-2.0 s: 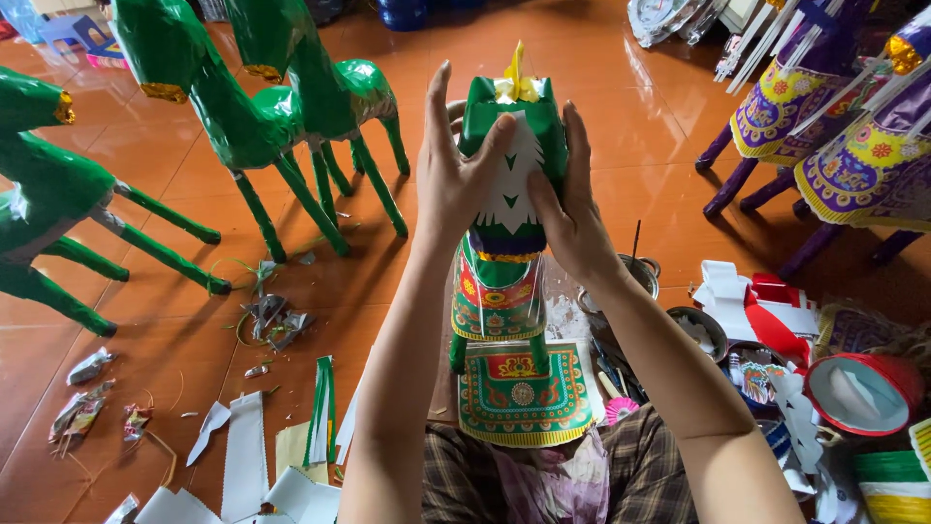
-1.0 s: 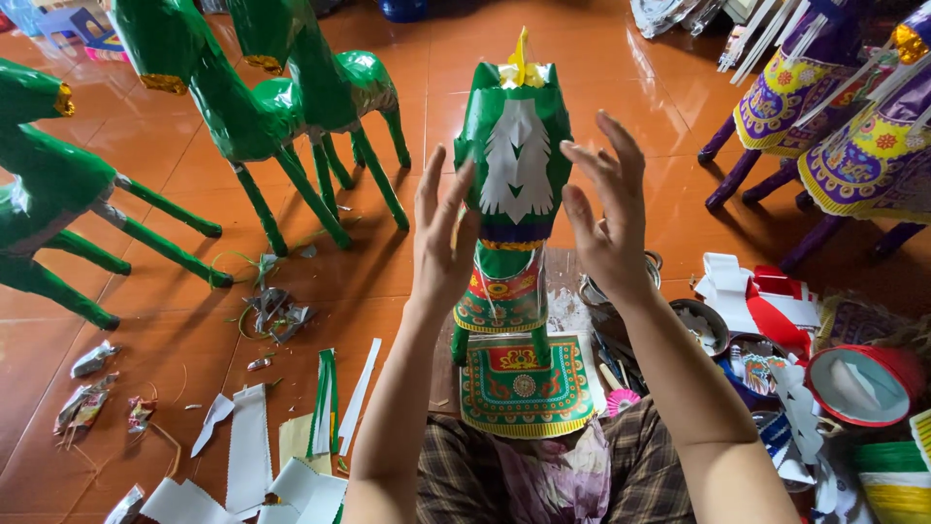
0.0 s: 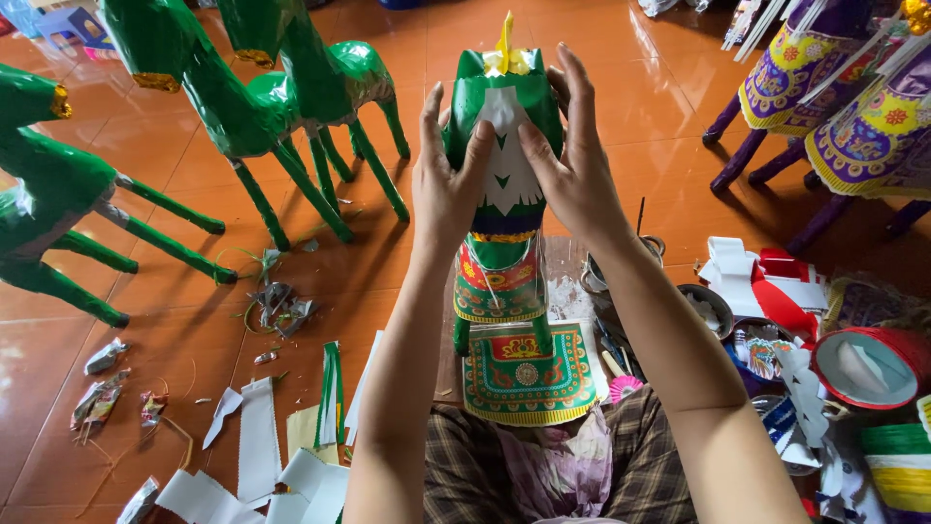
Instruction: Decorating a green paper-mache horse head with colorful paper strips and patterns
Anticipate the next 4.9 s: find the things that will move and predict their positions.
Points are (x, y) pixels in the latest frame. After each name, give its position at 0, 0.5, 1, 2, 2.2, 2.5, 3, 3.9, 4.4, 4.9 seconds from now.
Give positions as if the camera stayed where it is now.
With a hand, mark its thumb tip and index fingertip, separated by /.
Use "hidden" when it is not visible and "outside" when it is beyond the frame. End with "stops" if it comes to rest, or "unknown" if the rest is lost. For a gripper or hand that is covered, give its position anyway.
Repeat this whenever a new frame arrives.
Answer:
black-and-white paper eye cutout: hidden hidden hidden hidden hidden hidden hidden hidden (524, 430) (450, 388)
black-and-white paper eye cutout: hidden hidden hidden hidden hidden hidden hidden hidden (534, 430) (564, 384)
left hand: (486, 131)/(437, 90) (483, 193)/(428, 130) (395, 282)/(377, 248) (419, 392)/(418, 390) (417, 392)/(415, 392) (417, 391)/(414, 393) (418, 389)/(413, 391) (423, 400)/(420, 394) (520, 447)/(523, 427) (446, 397)/(447, 380)
right hand: (518, 128)/(562, 55) (540, 195)/(578, 121) (642, 287)/(657, 258) (727, 451)/(725, 438) (725, 440)/(717, 425) (717, 431)/(718, 429) (735, 435)/(726, 429) (747, 411)/(750, 410) (533, 436)/(533, 433) (561, 389)/(554, 384)

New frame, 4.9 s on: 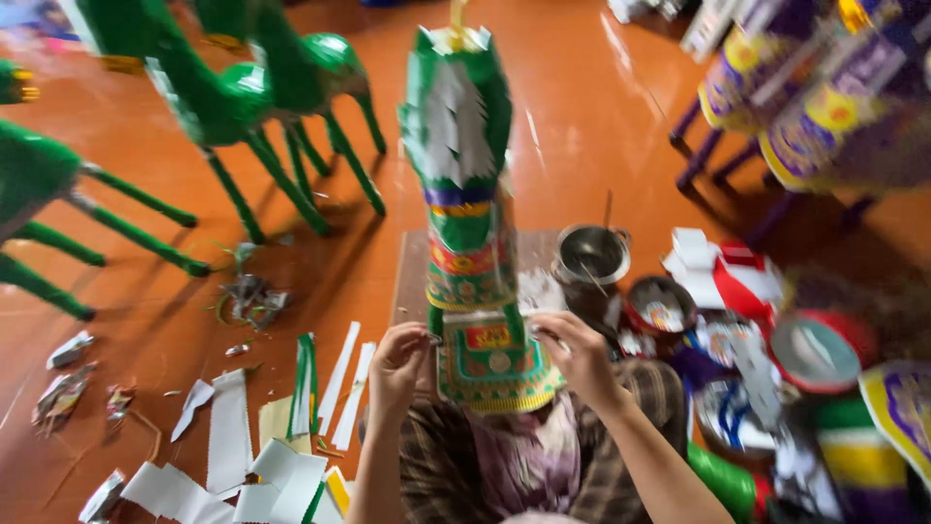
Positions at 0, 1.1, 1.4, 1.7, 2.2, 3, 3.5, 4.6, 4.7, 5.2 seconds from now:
black-and-white paper eye cutout: (433, 339) (356, 165) (354, 160) (351, 163) (373, 142) (347, 157) stops
black-and-white paper eye cutout: (535, 332) (487, 159) (478, 156) (476, 156) (484, 145) (456, 157) stops
left hand: (430, 349)/(430, 332) (393, 157)/(383, 155) (385, 154)/(379, 153) (375, 159)/(372, 152) (393, 157)/(392, 136) (373, 194)/(386, 162) (390, 189)/(403, 157) (357, 317)/(360, 294) (363, 353)/(369, 338) (367, 378)/(368, 373)
right hand: (533, 337)/(526, 332) (495, 168)/(510, 163) (477, 163)/(481, 154) (481, 162)/(482, 152) (479, 134)/(485, 120) (513, 156)/(500, 142) (508, 175)/(475, 154) (561, 262)/(556, 249) (566, 301)/(567, 290) (548, 328)/(545, 331)

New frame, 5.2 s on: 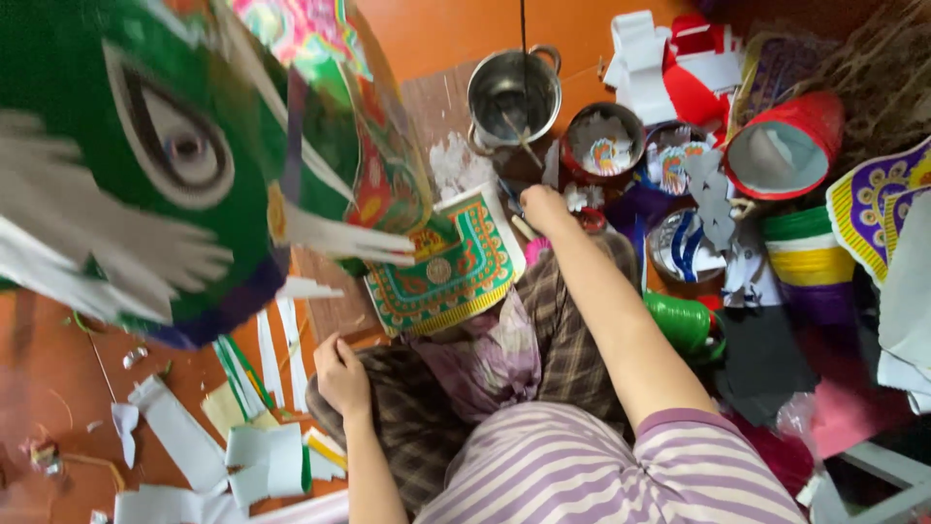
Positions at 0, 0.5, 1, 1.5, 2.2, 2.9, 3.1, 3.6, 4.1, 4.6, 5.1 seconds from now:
blue craft knife: (509, 194) (517, 200) (528, 207) (513, 183) (510, 220) (503, 125) outside hidden outside outside outside
left hand: (340, 343)/(339, 336) (349, 347)/(347, 342) (327, 311)/(304, 292) (371, 266)/(385, 242) (286, 240)/(296, 204) (294, 229)/(286, 185) (295, 236)/(314, 196) (300, 235)/(315, 193) (304, 239)/(322, 203) (298, 231)/(312, 197) (321, 229)/(335, 198)
right hand: (523, 207)/(520, 210) (525, 213)/(527, 214) (526, 211)/(529, 203) (523, 189)/(521, 171) (517, 221)/(514, 209) (494, 134)/(489, 118) unknown

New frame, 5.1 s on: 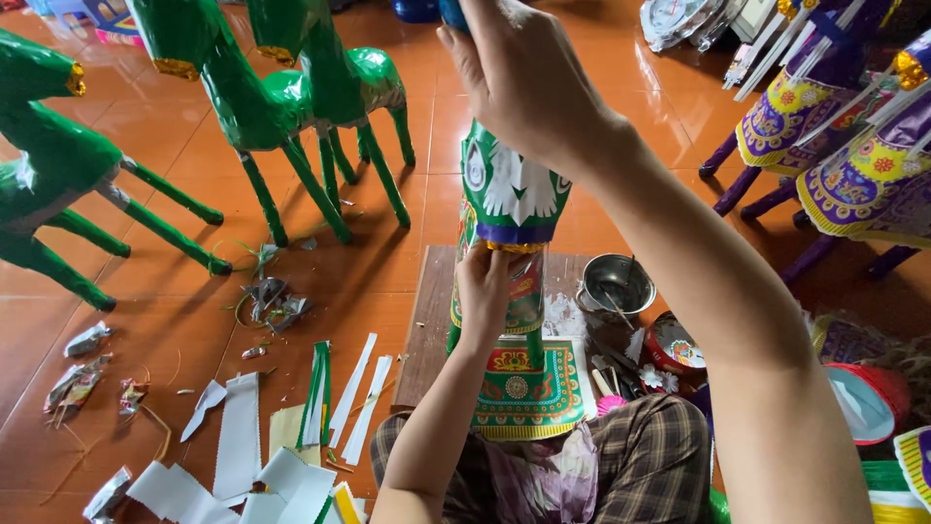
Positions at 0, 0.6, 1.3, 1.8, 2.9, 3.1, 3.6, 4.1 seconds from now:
blue craft knife: (452, 13) (484, 76) (559, 305) (578, 363) hidden hidden hidden hidden
shiny green roll: (713, 491) (713, 491) (713, 491) (713, 491) (713, 491) (713, 491) (713, 491) (727, 504)
left hand: (506, 242)/(516, 231) (502, 241)/(514, 236) (494, 238)/(489, 215) (476, 312)/(491, 310) (412, 378)/(409, 376) stops
right hand: (444, 33)/outside (469, 20)/(483, 36) (725, 153)/(732, 156) (573, 366)/(577, 365) (718, 400)/(721, 411) (782, 463)/(772, 481) (753, 444)/(749, 440) (688, 504)/(693, 473)

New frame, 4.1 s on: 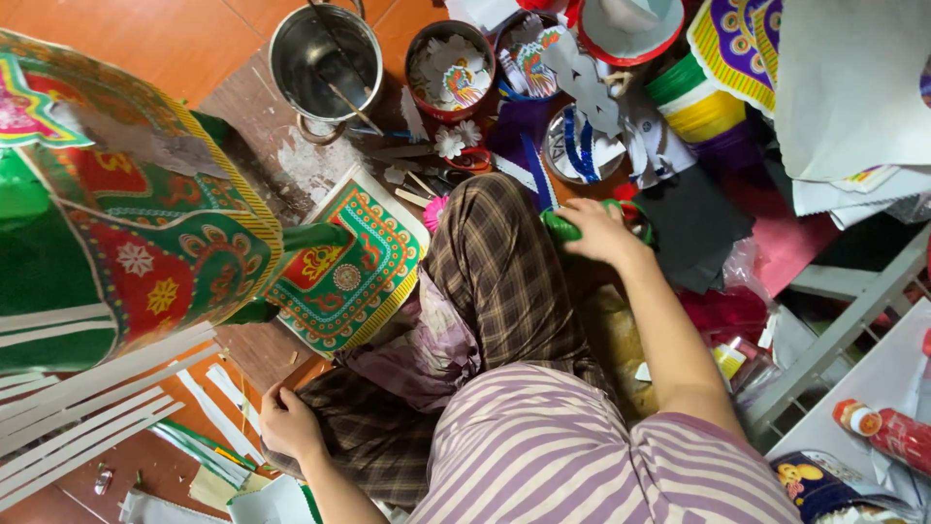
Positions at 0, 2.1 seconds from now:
right hand: (569, 242)/(559, 207) (386, 287)/(379, 288)

